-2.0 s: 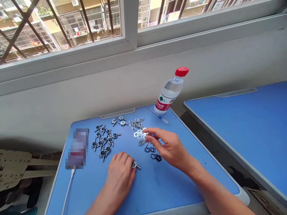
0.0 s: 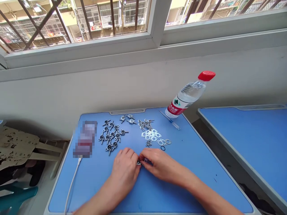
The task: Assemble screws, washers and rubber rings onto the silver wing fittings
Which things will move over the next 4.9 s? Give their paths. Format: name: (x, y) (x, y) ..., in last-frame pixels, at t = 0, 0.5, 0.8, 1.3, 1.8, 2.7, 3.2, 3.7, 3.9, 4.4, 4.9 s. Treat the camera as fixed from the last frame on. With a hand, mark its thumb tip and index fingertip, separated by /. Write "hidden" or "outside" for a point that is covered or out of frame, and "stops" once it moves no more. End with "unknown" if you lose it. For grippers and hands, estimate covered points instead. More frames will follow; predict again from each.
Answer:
small purple screwdriver: hidden hidden (151, 148) (150, 153) (148, 154) (148, 156) (146, 158) stops
right hand: (144, 159)/(143, 165) (145, 160)/(142, 165) (149, 150)/(144, 151) (147, 153)/(144, 159) (147, 154)/(145, 161) (149, 156)/(143, 160) (149, 156)/(137, 155) (150, 155)/(137, 152) (149, 155)/(138, 151) (151, 155)/(136, 151) (147, 155)/(139, 154)

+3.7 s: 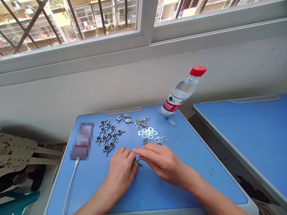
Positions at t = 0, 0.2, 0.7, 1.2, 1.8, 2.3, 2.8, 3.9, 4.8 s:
silver wing fitting: (136, 162) (136, 162) (136, 161) (136, 161) (136, 161) (136, 153) stops
small purple screwdriver: (139, 158) (140, 157) (140, 157) (139, 157) (140, 157) (142, 150) (141, 153) (142, 157) (142, 157)
left hand: (133, 162)/(135, 162) (133, 162)/(135, 163) (133, 162)/(135, 163) (133, 162)/(134, 162) (134, 160)/(134, 161) (133, 155)/(134, 155) (130, 158)/(139, 154) (133, 156)/(137, 156) (134, 157)/(137, 155)
right hand: (145, 154)/(132, 152) (144, 155)/(132, 151) (145, 154)/(131, 151) (142, 154)/(134, 154) (141, 158)/(134, 158) (140, 149)/(137, 150) (139, 147)/(137, 148) (137, 154)/(137, 156) (139, 152)/(140, 157)

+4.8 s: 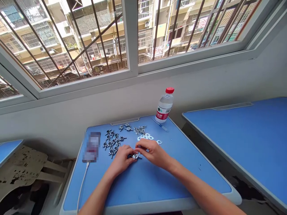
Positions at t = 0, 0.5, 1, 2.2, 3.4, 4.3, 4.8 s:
right hand: (135, 147)/(137, 152) (137, 145)/(135, 146) (138, 144)/(137, 148) (137, 145)/(135, 146) (139, 144)/(132, 142) (139, 144)/(134, 147) (139, 144)/(136, 145)

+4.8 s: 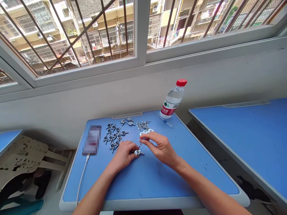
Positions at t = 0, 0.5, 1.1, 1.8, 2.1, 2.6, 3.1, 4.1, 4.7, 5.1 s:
right hand: (143, 140)/(139, 141) (141, 143)/(135, 144) (140, 144)/(135, 146) (141, 142)/(135, 143) (142, 142)/(135, 143) (142, 141)/(136, 143) (142, 140)/(137, 143) (137, 145)/(137, 149) (139, 146)/(131, 148) (137, 146)/(137, 149)

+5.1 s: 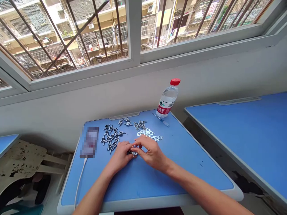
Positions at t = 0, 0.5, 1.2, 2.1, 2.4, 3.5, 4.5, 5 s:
right hand: (133, 146)/(133, 149) (136, 146)/(127, 147) (134, 146)/(131, 147) (133, 146)/(132, 151) (134, 148)/(129, 148) (133, 144)/(132, 150) (135, 144)/(129, 145) (135, 146)/(128, 146)

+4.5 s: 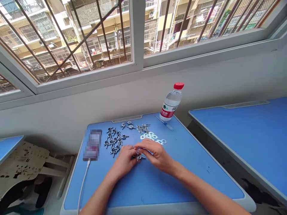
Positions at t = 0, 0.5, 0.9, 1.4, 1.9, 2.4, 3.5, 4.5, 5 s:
small purple screwdriver: (138, 150) (138, 151) (138, 151) (138, 151) (139, 149) (138, 151) (137, 150) (141, 146) (148, 146)
right hand: (140, 148)/(133, 149) (139, 150)/(133, 150) (139, 150)/(134, 153) (139, 149)/(134, 153) (140, 145)/(136, 147) (139, 148)/(135, 148) (136, 151)/(133, 152) (140, 142)/(140, 144) (145, 138)/(143, 140)

